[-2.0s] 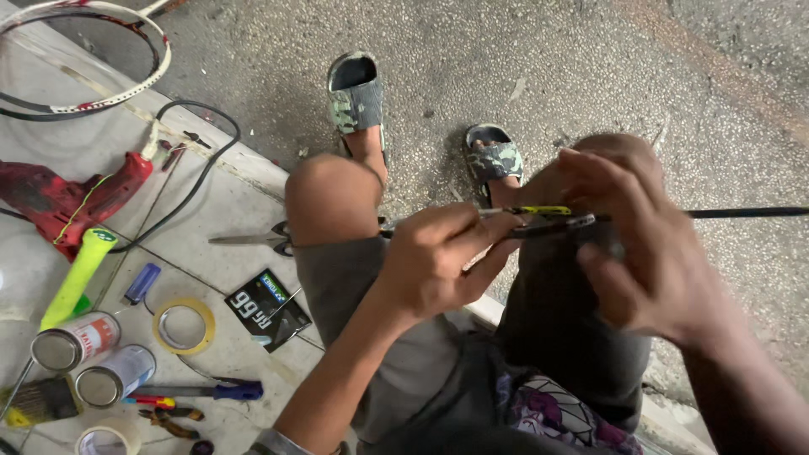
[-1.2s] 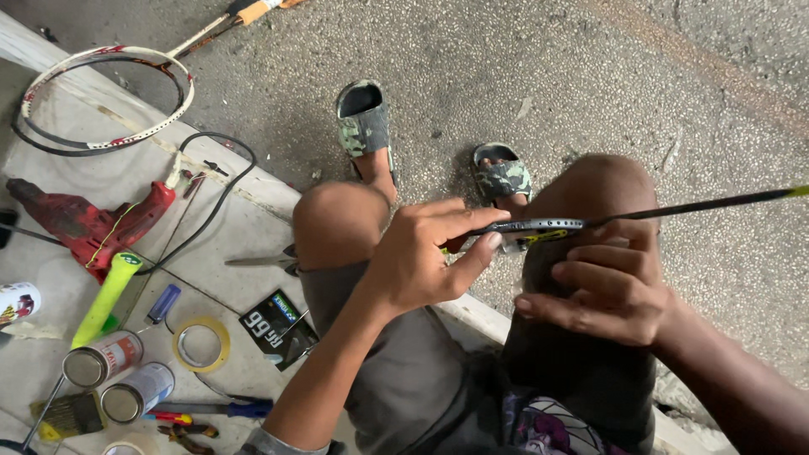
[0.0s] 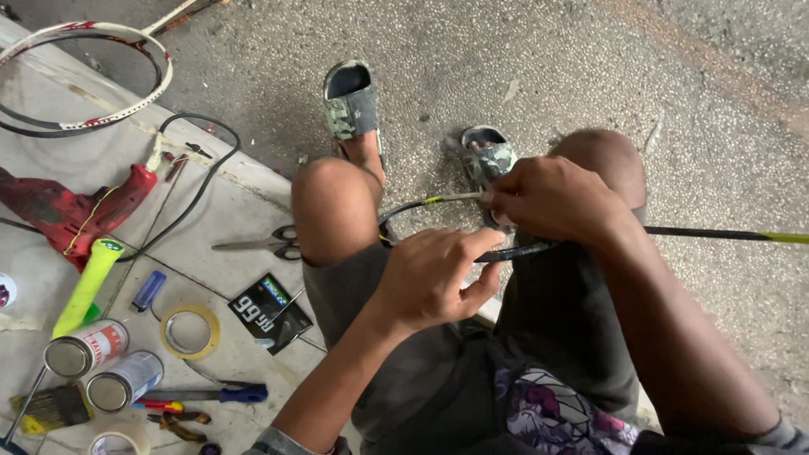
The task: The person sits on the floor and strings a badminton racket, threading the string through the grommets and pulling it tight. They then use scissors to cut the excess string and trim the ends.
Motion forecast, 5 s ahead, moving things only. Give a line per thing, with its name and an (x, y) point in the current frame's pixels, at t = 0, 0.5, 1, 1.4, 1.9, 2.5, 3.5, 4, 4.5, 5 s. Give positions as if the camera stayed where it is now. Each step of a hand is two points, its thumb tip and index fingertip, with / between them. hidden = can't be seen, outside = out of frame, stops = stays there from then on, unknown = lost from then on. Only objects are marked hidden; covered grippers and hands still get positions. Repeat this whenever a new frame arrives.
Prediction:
black and neon-yellow badminton racket: (546, 246) (554, 242) (585, 214) (591, 215) (584, 215) (569, 239) (548, 212) (587, 204) (559, 234) (542, 263)
strip of clear tape: hidden hidden hidden hidden (568, 250) (513, 231) (530, 240) (539, 245) (525, 205) (505, 211)
left hand: (503, 262)/(505, 231) (508, 260)/(521, 240) (506, 237)/(521, 216) (515, 230)/(531, 220) (510, 234)/(477, 222) (514, 263)/(499, 241) (521, 217)/(539, 211) (516, 212)/(523, 215) (516, 246)/(487, 227) (513, 278)/(508, 249)
right hand: (487, 201)/(494, 214) (491, 202)/(495, 208) (589, 245)/(567, 280) (514, 258)/(497, 254) (640, 277)/(586, 327) (517, 154)/(490, 185) (537, 188)/(561, 160) (538, 276)/(541, 272) (524, 180)/(526, 186) (500, 218)/(499, 211)

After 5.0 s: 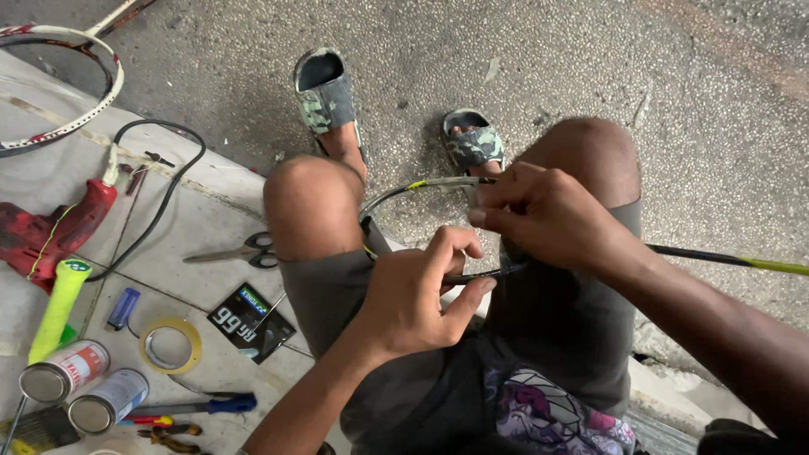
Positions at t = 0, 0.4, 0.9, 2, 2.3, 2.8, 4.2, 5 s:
black and neon-yellow badminton racket: (512, 269) (514, 273) (528, 230) (526, 243) (520, 262) (516, 263) (507, 270) (552, 228)
strip of clear tape: (478, 209) hidden hidden (497, 221) (481, 222) hidden hidden (484, 265)
left hand: (484, 286)/(476, 256) (493, 282)/(505, 265) (484, 240)/(506, 231) (487, 257)/(455, 248) (488, 278)/(487, 250) (490, 270)/(501, 260) (481, 284)/(481, 248) (478, 254)/(484, 241)
right hand: (472, 217)/(472, 208) (477, 245)/(479, 246) (523, 213)/(537, 178) (478, 193)/(473, 185) (476, 220)/(479, 216) (493, 212)/(509, 228) (475, 238)/(474, 243) (483, 291)/(488, 305)

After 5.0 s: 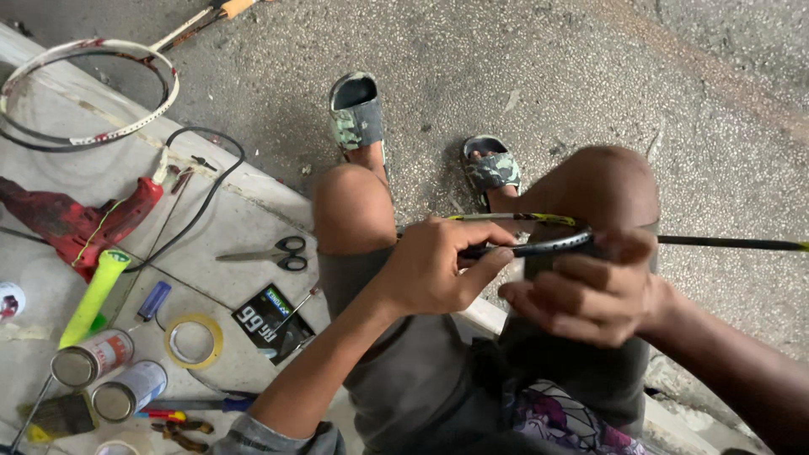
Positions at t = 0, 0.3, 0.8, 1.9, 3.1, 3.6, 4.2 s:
black and neon-yellow badminton racket: (582, 238) (486, 265) (531, 270) (571, 235) (511, 258) (516, 261) (496, 217)
strip of clear tape: (516, 269) (498, 242) hidden (509, 273) (492, 242) hidden hidden
left hand: (512, 257)/(515, 249) (507, 266)/(494, 231) (503, 285)/(501, 244) (488, 280)/(511, 235) (505, 341)/(472, 272) (496, 332)/(507, 255) (468, 226)/(497, 247)
right hand: (514, 294)/(518, 306) (514, 256)/(513, 257) (511, 254)/(526, 259) (521, 275)/(517, 290) (495, 237)/(490, 223) (518, 253)/(537, 253) (507, 258)/(504, 234)

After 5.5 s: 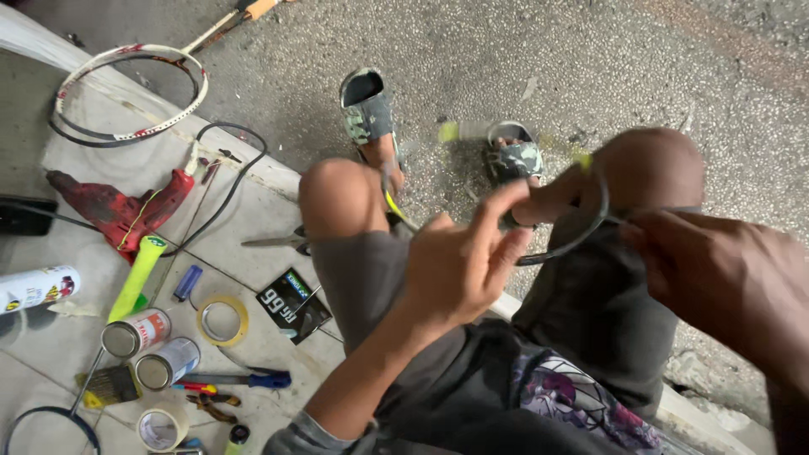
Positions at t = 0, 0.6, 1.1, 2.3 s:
black and neon-yellow badminton racket: (603, 215) (671, 241) (655, 248) (561, 275)
left hand: (524, 234)/(523, 186) (272, 149)/(332, 66) (235, 414)/(363, 212) (200, 367)/(362, 315)
right hand: (637, 236)/(651, 249) (668, 241)/(666, 234) (659, 238)/(643, 217) (467, 328)/(476, 314)

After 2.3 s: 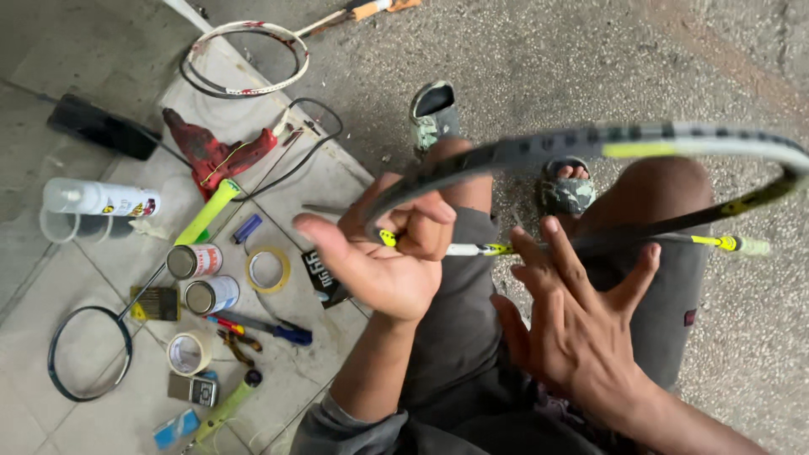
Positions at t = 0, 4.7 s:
black and neon-yellow badminton racket: (613, 236) (379, 123)
left hand: (308, 228)/(439, 224) (271, 314)/(235, 295)
right hand: (506, 291)/(518, 279) (332, 373)/(275, 323)

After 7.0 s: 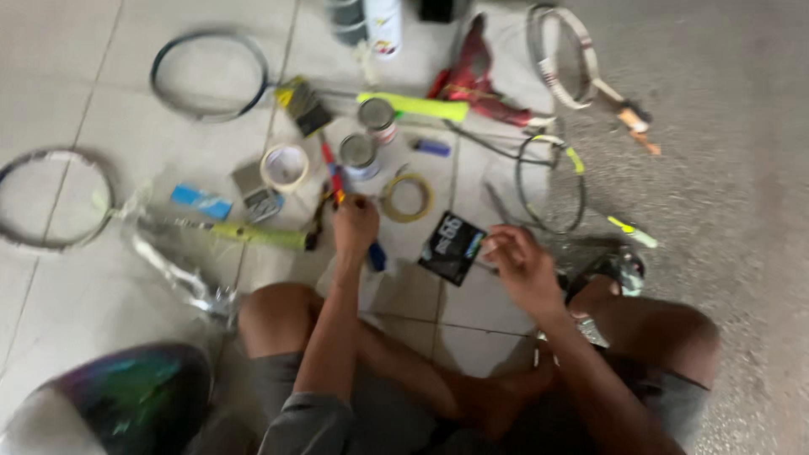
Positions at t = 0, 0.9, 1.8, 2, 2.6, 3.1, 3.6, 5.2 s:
black and neon-yellow badminton racket: (583, 206) (583, 206) (583, 206) (583, 206) (583, 206) (583, 206) (663, 211) outside
thin black fiber strip: hidden (511, 231) (574, 311) (578, 285) (628, 309) (729, 336) (800, 286) hidden
left hand: (363, 204)/(365, 203) (475, 261)/(479, 266) (524, 339)/(521, 339) (528, 327)/(529, 329) (574, 309)/(569, 318) (494, 127)/(491, 123) (608, 143)/(602, 173) (455, 214)/(513, 170)
right hand: (491, 244)/(491, 230) (546, 200)/(526, 193) (626, 256)/(589, 251) (678, 244)/(634, 232) (681, 255)/(667, 245) (770, 278)/(757, 267) (776, 273)/(750, 259) unknown

